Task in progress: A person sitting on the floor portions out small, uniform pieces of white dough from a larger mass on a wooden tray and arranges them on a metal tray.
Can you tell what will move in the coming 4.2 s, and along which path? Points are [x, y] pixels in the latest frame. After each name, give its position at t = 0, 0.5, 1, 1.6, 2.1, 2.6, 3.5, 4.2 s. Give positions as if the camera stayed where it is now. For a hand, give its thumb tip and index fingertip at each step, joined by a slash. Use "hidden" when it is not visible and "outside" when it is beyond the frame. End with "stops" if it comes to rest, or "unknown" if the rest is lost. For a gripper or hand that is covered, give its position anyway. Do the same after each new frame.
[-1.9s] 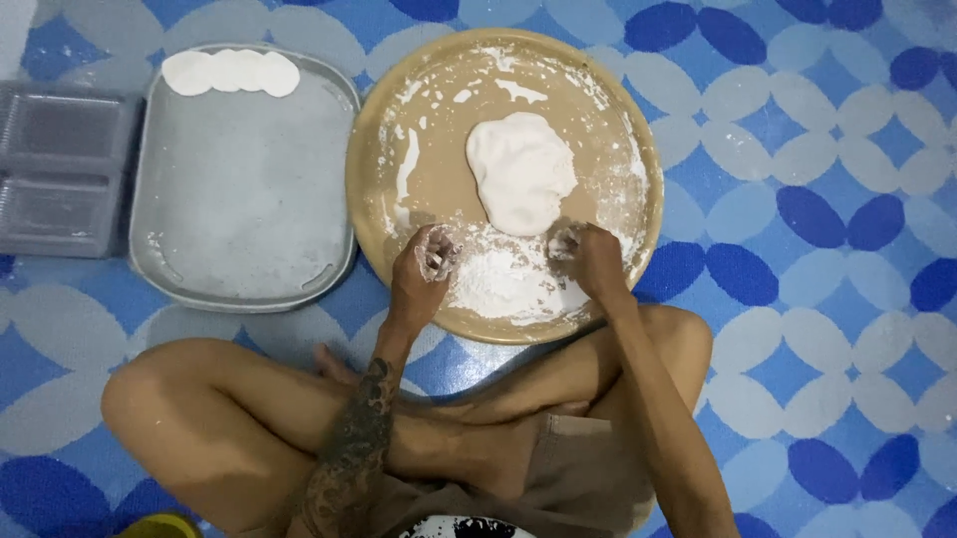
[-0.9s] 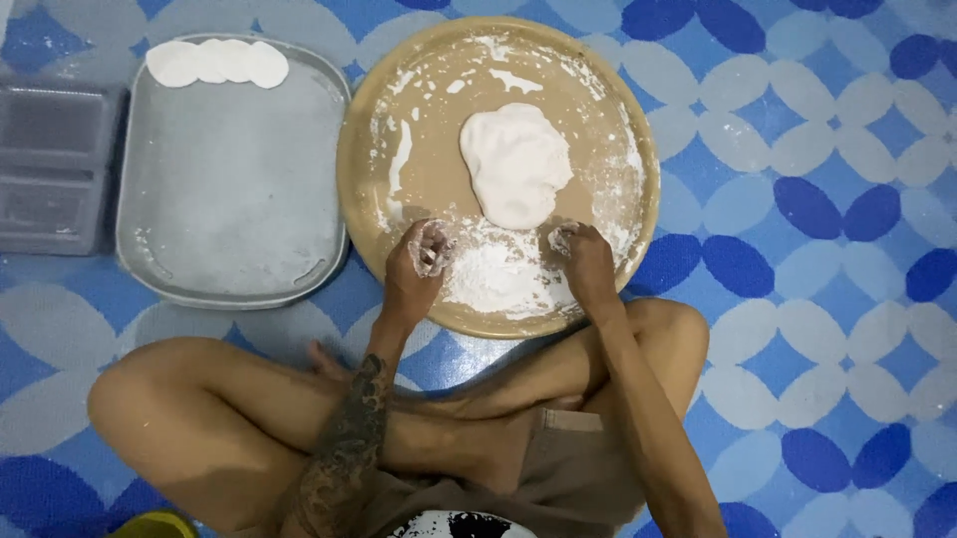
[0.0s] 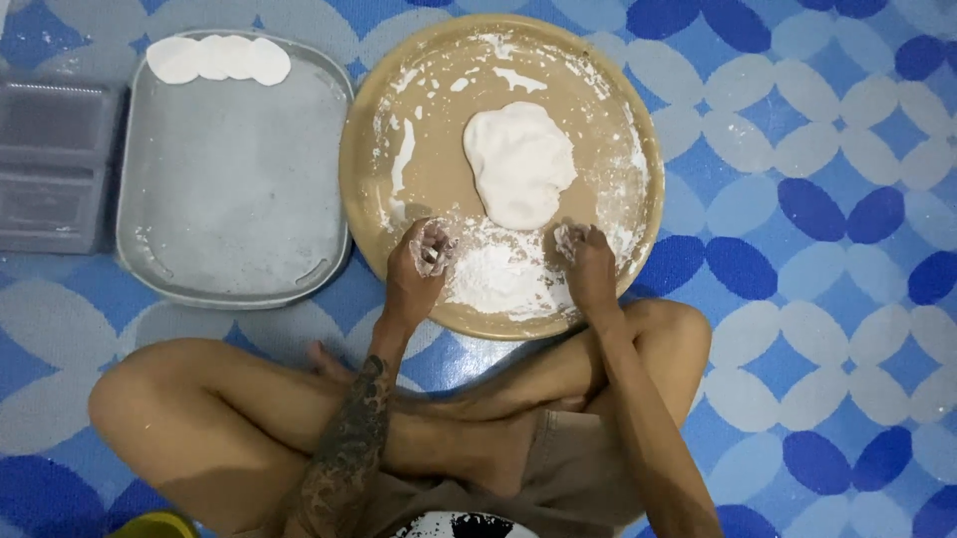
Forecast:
left hand: [449, 247]/[439, 225] [454, 243]/[442, 222] [451, 244]/[440, 222] [486, 257]/[485, 234] [531, 276]/[545, 242] [545, 263]/[550, 227] [539, 277]/[546, 236] [548, 270]/[544, 226]
right hand: [549, 254]/[565, 247] [573, 235]/[577, 228] [566, 254]/[573, 234] [574, 251]/[584, 234] [595, 230]/[586, 233] [590, 238]/[584, 243] [565, 251]/[576, 242] [562, 252]/[579, 249]

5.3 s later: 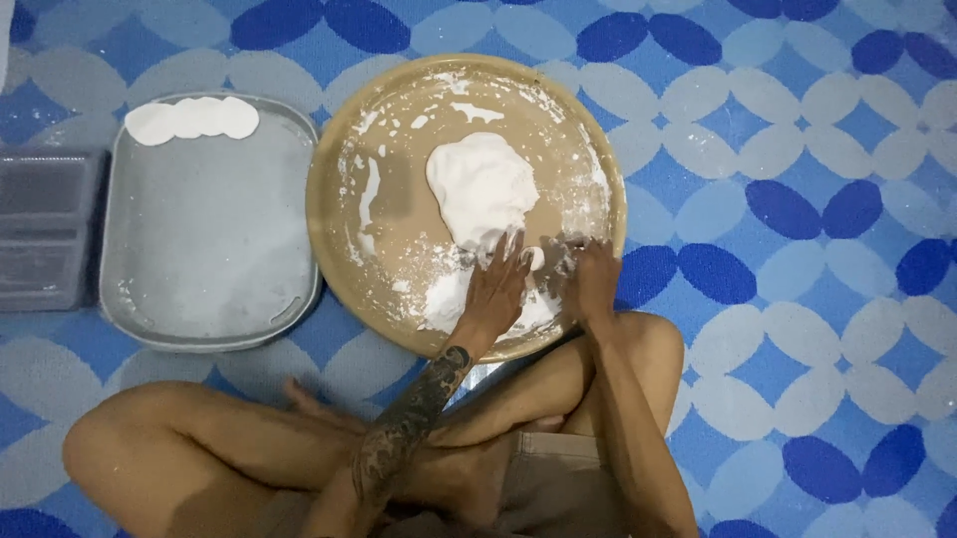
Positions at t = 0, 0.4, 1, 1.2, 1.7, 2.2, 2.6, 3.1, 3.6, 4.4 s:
left hand: [520, 295]/[533, 253] [457, 270]/[460, 226] [405, 268]/[402, 244] stops
right hand: [562, 263]/[569, 261] [558, 271]/[558, 257] [566, 267]/[562, 252] [552, 279]/[552, 263] [534, 284]/[530, 277] [532, 298]/[524, 282] [524, 304]/[516, 283] [521, 312]/[516, 288] [529, 298]/[518, 280] [523, 303]/[522, 280]

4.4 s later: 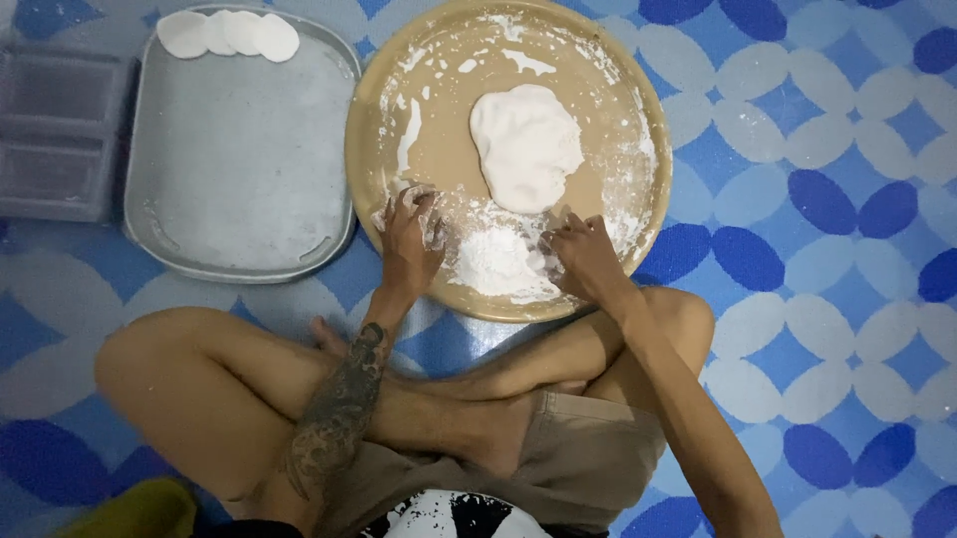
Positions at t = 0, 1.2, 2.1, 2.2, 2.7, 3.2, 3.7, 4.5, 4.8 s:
small white dough piece: hidden [562, 235] [496, 178] [496, 183] [495, 186] [495, 197] [498, 196] stops
left hand: [441, 223]/[435, 202] [451, 226]/[443, 195] [472, 198]/[478, 184] [479, 201]/[481, 180] [481, 212]/[484, 192] [482, 205]/[468, 174] [480, 211]/[466, 172] [486, 215]/[464, 165] [488, 212]/[467, 162]
right hand: [549, 270]/[550, 247] [552, 243]/[560, 230] [507, 207]/[514, 192] [510, 209]/[507, 191] [509, 216]/[508, 197] [505, 214]/[504, 202] [500, 204]/[503, 193] [508, 203]/[508, 186] [512, 202]/[510, 190]

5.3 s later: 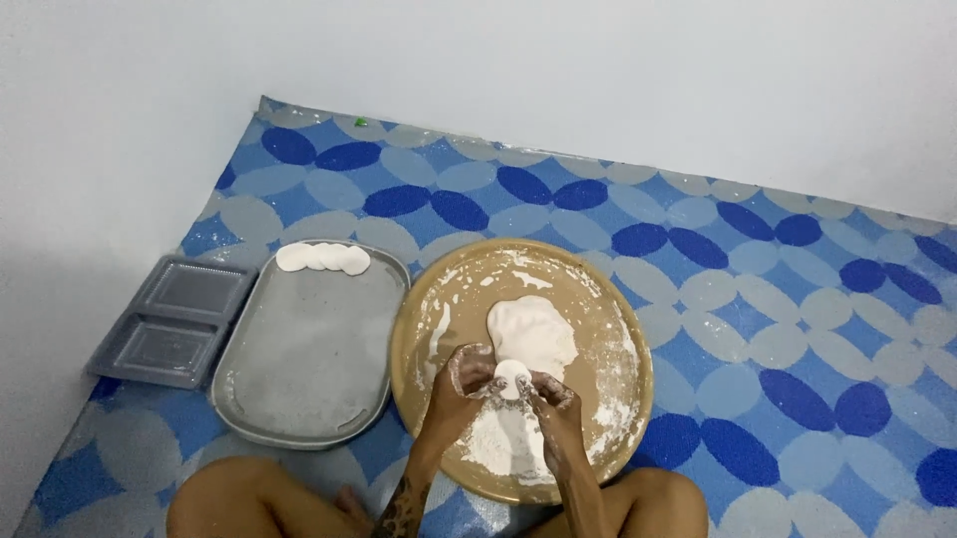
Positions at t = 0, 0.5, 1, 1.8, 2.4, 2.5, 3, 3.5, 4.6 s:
left hand: [496, 396]/[486, 357] [492, 396]/[484, 349] [489, 388]/[474, 346] [493, 373]/[486, 340] [493, 376]/[491, 357] [492, 377]/[490, 357] [489, 375]/[492, 358] [492, 375]/[491, 359] [494, 369]/[491, 330]

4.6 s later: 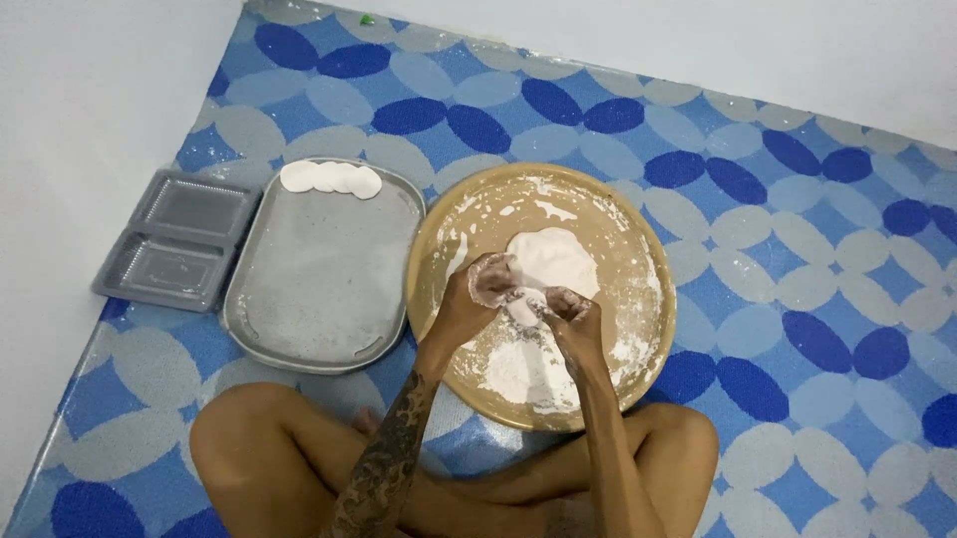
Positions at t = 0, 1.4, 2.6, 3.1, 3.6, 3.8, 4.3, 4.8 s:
small white dough piece: [526, 306] [510, 296] [382, 184] [392, 183] stops
left hand: [513, 299]/[511, 260] [493, 301]/[492, 293] [354, 167]/[350, 153] [445, 222]/[440, 205] [564, 305]/[565, 260] [568, 309]/[569, 261] [571, 304]/[571, 260] [563, 304]/[566, 260]
right hand: [540, 315]/[543, 294] [524, 310]/[525, 289] [403, 189]/[410, 181] [476, 217]/[478, 209] [608, 305]/[618, 300] [597, 301]/[611, 295] [597, 294]/[613, 294] [605, 289]/[610, 287]

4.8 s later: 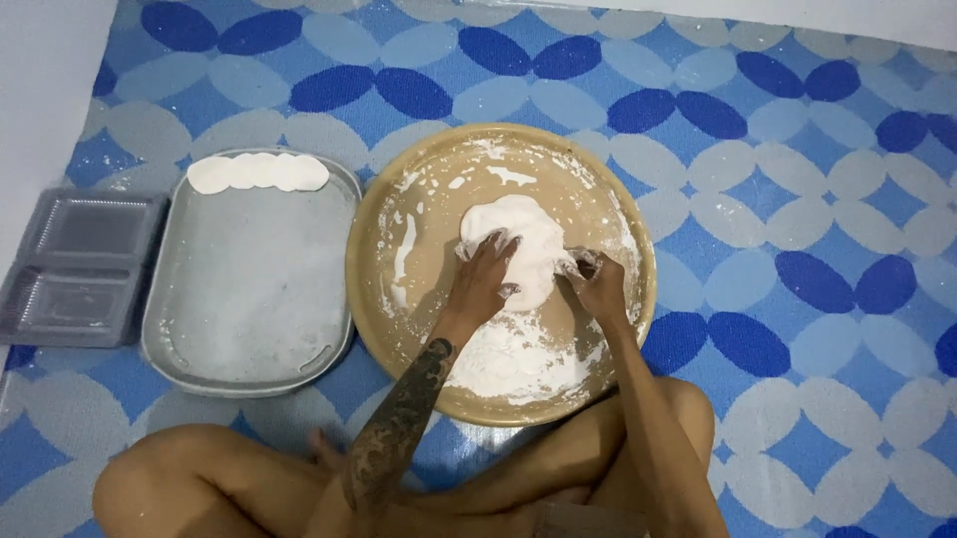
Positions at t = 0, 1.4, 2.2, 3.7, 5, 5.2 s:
small white dough piece: [568, 265] hidden [557, 295] [568, 308] [566, 300] [565, 298]
left hand: [517, 289]/[516, 240] [443, 311]/[434, 287] [442, 309]/[433, 284] [441, 307]/[429, 281] [444, 306]/[436, 284] [438, 305]/[428, 279]
right hand: [562, 267]/[568, 264] [566, 306]/[563, 302] [559, 307]/[566, 296] [575, 322]/[578, 315] [546, 306]/[553, 294] [557, 312]/[572, 302]

